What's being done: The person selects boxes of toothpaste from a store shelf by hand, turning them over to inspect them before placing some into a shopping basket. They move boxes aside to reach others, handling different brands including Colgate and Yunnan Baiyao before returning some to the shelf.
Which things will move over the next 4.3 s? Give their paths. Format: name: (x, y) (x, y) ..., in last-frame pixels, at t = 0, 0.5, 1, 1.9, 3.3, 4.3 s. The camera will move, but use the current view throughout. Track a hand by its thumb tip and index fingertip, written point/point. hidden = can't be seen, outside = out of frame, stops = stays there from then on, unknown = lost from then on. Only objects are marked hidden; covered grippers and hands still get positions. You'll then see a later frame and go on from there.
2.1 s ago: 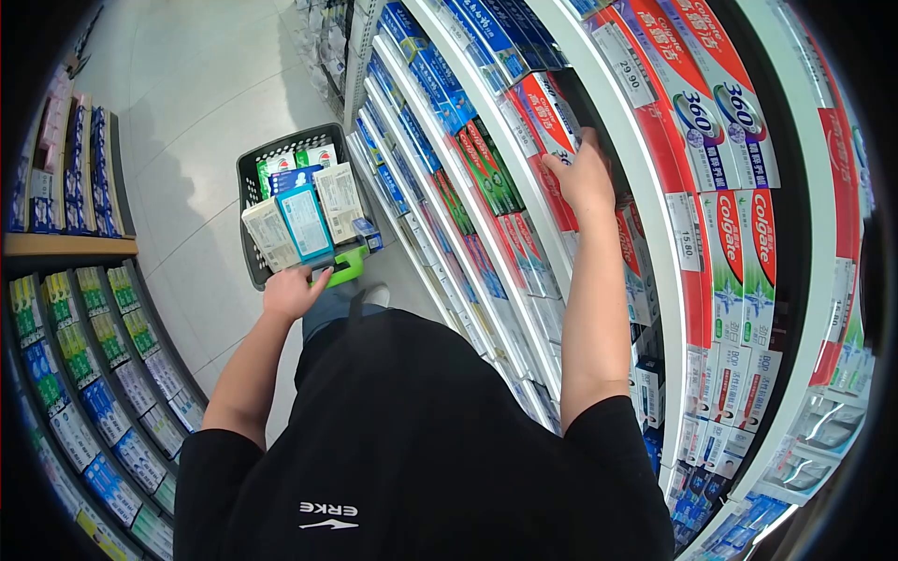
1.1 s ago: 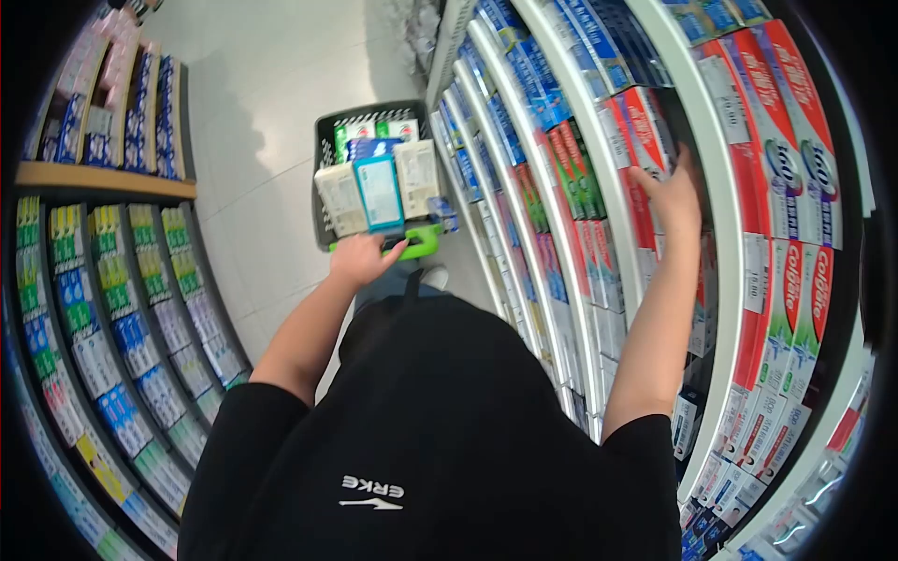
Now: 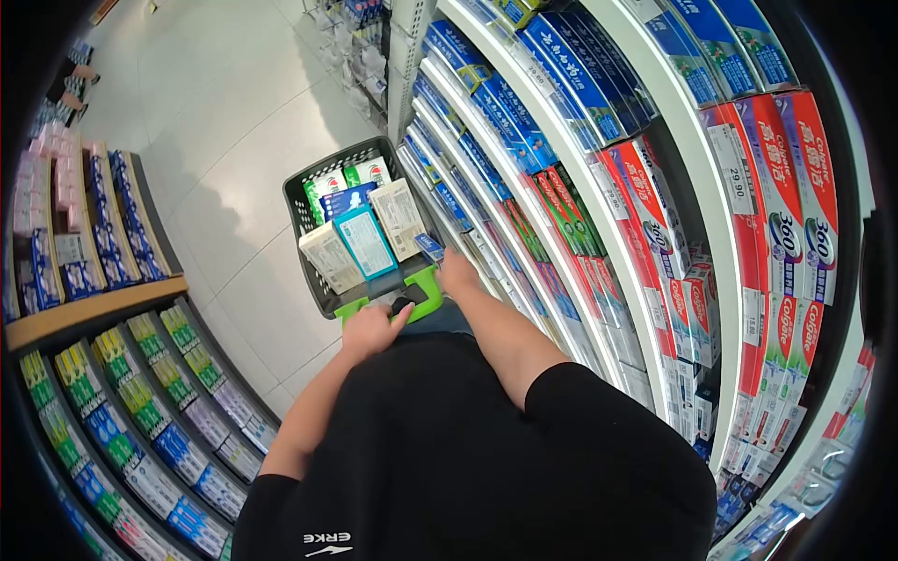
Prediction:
dark shopping basket with green handle: (361, 231) (349, 230) (316, 256) (316, 256) (354, 228) (341, 230)
blue Yunnan Baiyao toothpaste box: (429, 248) (430, 214) (438, 242) (424, 273) (578, 59) (487, 156)
left hand: (410, 308)/(386, 325) (405, 297)/(384, 311) (394, 257)/(414, 239) (289, 294)/(357, 253) (405, 300)/(381, 311) (405, 301)/(384, 308)
right hand: (437, 271)/(447, 259) (463, 249)/(460, 242) (497, 316)/(484, 279) (497, 342)/(485, 282) (613, 94)/(630, 85) (512, 208)/(520, 158)

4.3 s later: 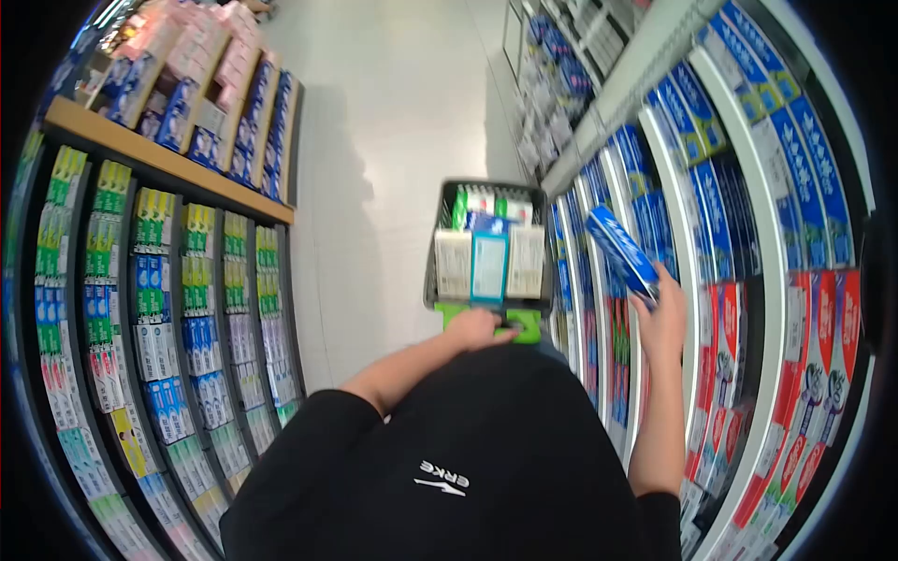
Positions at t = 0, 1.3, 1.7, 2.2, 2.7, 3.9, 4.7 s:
dark shopping basket with green handle: (488, 252) (503, 251) (509, 254) (509, 255) (501, 251) (486, 240) (486, 240)
blue Yunnan Baiyao toothpaste box: (623, 254) (543, 296) (548, 296) (545, 298) (557, 305) (499, 203) (493, 206)
cream toothpaste multipack box: (453, 262) (453, 262) (453, 262) (453, 262) (453, 262) (453, 262) (460, 238)
left hand: (516, 335)/(491, 333) (514, 339)/(490, 337) (511, 336)/(488, 335) (512, 337)/(489, 337) (513, 334)/(496, 335) (420, 340)/(401, 331) (450, 244)/(450, 227)
right hand: (639, 299)/(661, 264) (538, 323)/(549, 312) (545, 320)/(560, 305) (540, 324)/(556, 310) (578, 329)/(581, 321) (523, 222)/(523, 206) (464, 256)/(470, 231)

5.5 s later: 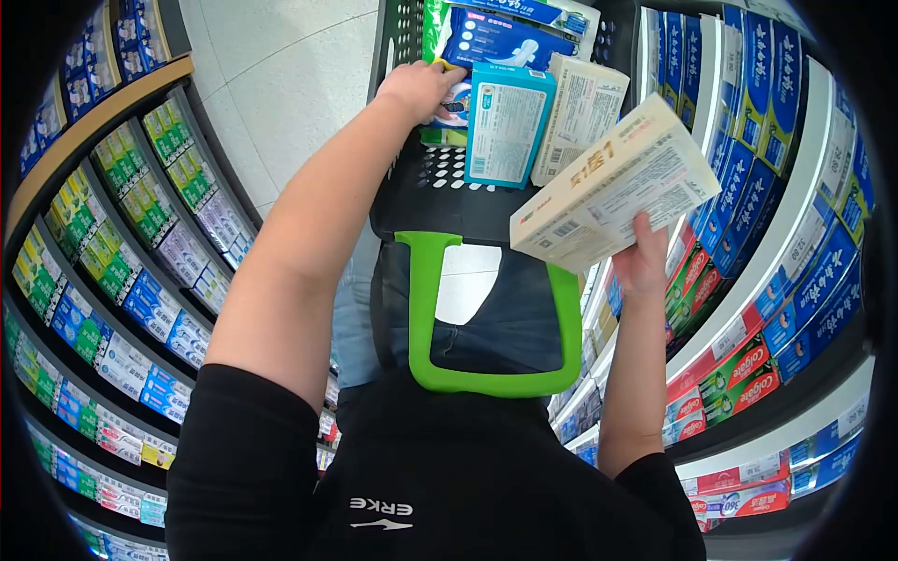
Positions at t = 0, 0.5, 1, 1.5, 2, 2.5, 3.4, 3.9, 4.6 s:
cream toothpaste multipack box: (615, 187) (595, 189) (499, 140) (427, 117) (430, 134) (437, 125) (445, 112) stops
cream toothpaste multipack box: (581, 118) (581, 118) (581, 118) (581, 118) (581, 118) (581, 118) (599, 149) (654, 244) (632, 190)
turquoise toothpaste multipack box: (507, 126) (507, 126) (507, 126) (507, 126) (507, 126) (502, 132) (505, 133) (497, 112) (511, 149)
small dark blue patterned soft pack: (450, 107) (446, 115) (423, 119) (423, 119) (423, 119) (423, 119) (423, 119) (590, 133) (618, 145)
left hand: (444, 114)/(459, 73) (440, 121)/(468, 84) (429, 79)/(421, 62) (433, 131)/(379, 97) (440, 107)/(434, 59) (434, 96)/(438, 55) (511, 102)/(516, 64) (560, 116)/(573, 107) (570, 109)/(588, 81)
right hand: (640, 213)/(639, 177) (612, 216)/(615, 177) (500, 151)/(523, 125) (437, 130)/(475, 105) (440, 131)/(463, 123) (511, 92)/(516, 71) (610, 138)/(615, 106) (682, 285)/(709, 225) (662, 205)/(672, 156)

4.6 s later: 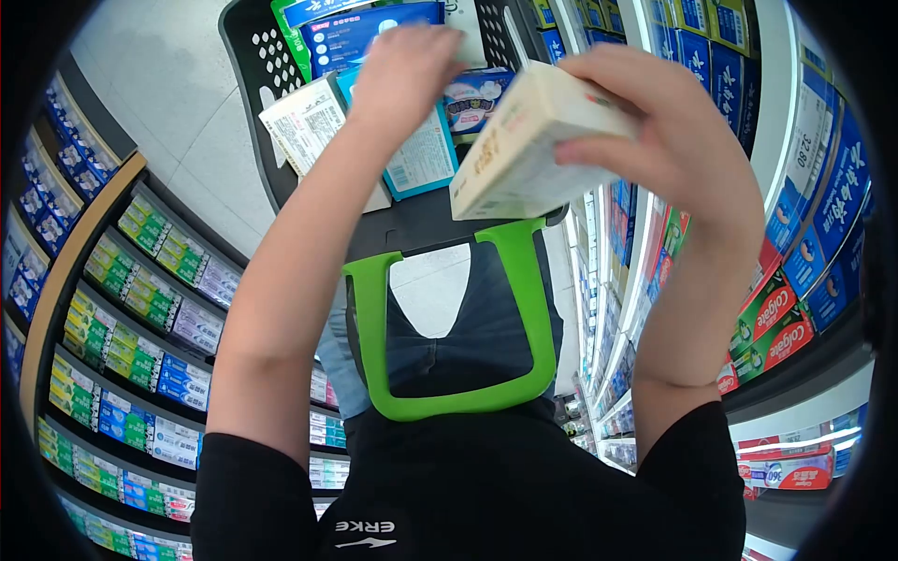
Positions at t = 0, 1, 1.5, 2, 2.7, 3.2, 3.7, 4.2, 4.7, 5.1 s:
dark shopping basket with green handle: (400, 123) (400, 123) (400, 123) (400, 123) (400, 123) (400, 123) (400, 127) (403, 169) (403, 192) (411, 205)
blue Yunnan Baiyao toothpaste box: (337, 6) (337, 6) (337, 6) (337, 6) (337, 6) (369, 13) (498, 74) (532, 170) (531, 142) (528, 158)
cream toothpaste multipack box: (314, 137) (314, 137) (314, 137) (314, 137) (333, 161) (343, 141) stops
cream toothpaste multipack box: (540, 143) (486, 101) (486, 101) (486, 101) (485, 114) (479, 108) stops
green and white tissue pack: (293, 35) outside outside (382, 1) (369, 4) stops
left hand: (457, 73)/(461, 33) outside (282, 17)/outside (280, 37)/(305, 1) (368, 95)/(335, 58) (372, 285)/(343, 248) (462, 397)/(425, 402) (466, 406)/(430, 386) (469, 409)/(435, 386) (468, 400)/(431, 372)
right hand: (574, 153)/(563, 80) outside outside outside (453, 73)/(447, 31) outside (596, 210)/(572, 191) (577, 279)/(597, 262) (553, 274)/(586, 252) (659, 439)/(688, 426)

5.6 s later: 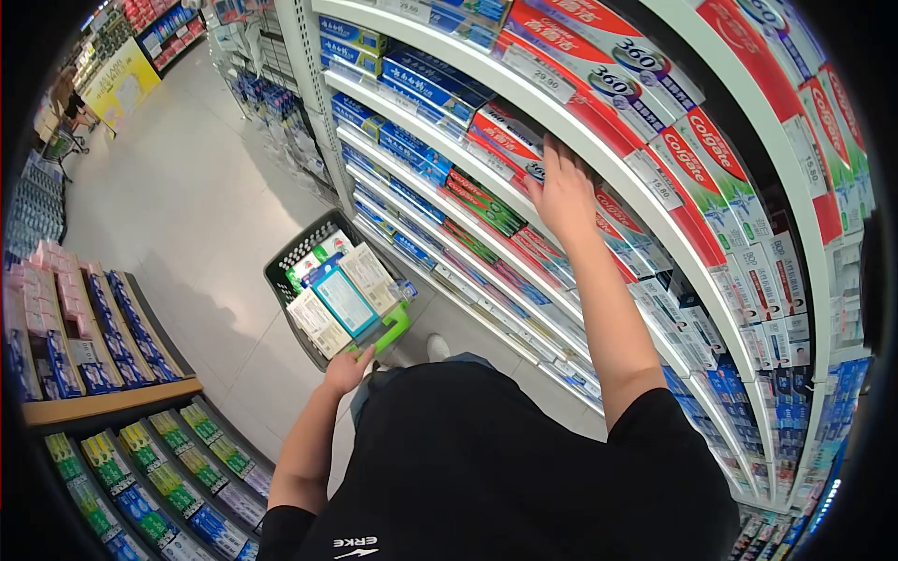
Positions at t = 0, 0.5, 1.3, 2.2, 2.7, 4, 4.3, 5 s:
dark shopping basket with green handle: (338, 290) (356, 313) (357, 321) (354, 324) (358, 319) (365, 313) (358, 319) (355, 336)
red and white Colgate 360 toothpaste box: (516, 147) (462, 215) (457, 357) (404, 315) (411, 316) stops
red and teal Colgate toothpaste box: (620, 245) (620, 245) (620, 245) (620, 245) (620, 245) (609, 229) (610, 232) (472, 338)
left hand: (372, 350)/(363, 364) (397, 364)/(383, 356) (369, 365)/(384, 355) (418, 388)/(396, 367) (417, 394)/(396, 367) (412, 392)/(393, 370) (412, 393)/(396, 371) (402, 322)/(447, 312)
right hand: (532, 181)/(552, 141) (507, 249)/(516, 210) (518, 338)/(483, 319) (411, 323)/(408, 307) (419, 317)/(420, 309) (640, 254)/(662, 247) (640, 252)/(653, 247) (516, 339)/(513, 313)

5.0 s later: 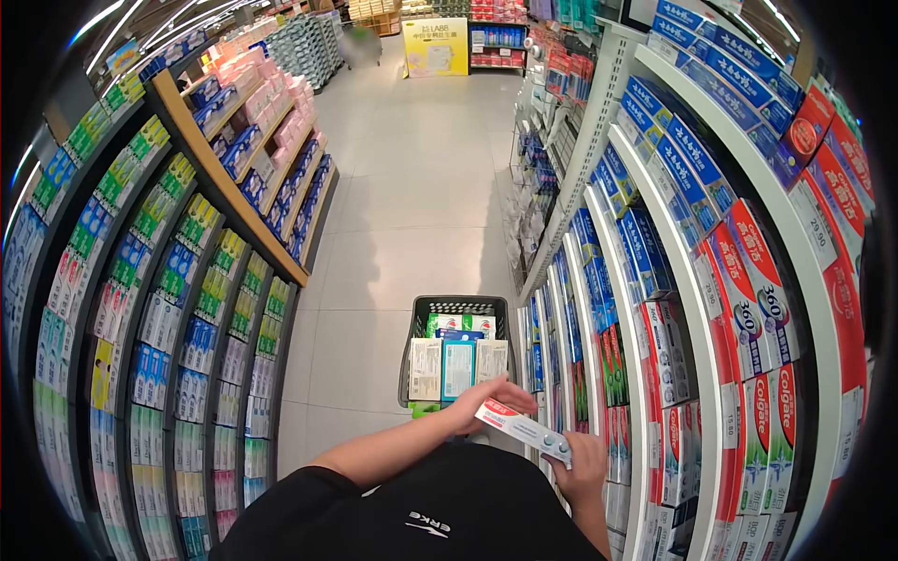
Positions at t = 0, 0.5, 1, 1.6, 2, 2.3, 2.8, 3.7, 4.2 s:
dark shopping basket with green handle: (457, 358) (457, 358) (463, 358) (475, 358) (479, 359) (489, 363) (489, 382) (463, 441) (484, 490)
red and teal Colgate toothpaste box: (525, 431) (510, 398) (486, 394) (485, 390) (478, 402) stops
left hand: (501, 373)/(530, 398) (434, 368)/(454, 378) (453, 431)/(452, 411) (450, 435)/(454, 411) (444, 436)/(452, 413) (440, 432)/(451, 411) (443, 445)/(452, 421) (443, 504)/(449, 481) (447, 537)/(447, 521)
right hand: (550, 455)/(567, 434) (544, 423)/(548, 399) (485, 399)/(496, 389) (477, 400)/(485, 393) (455, 425)/(461, 416) (455, 429)/(461, 418) (453, 439)/(460, 428) (469, 501)/(466, 482) (476, 550)/(472, 524)

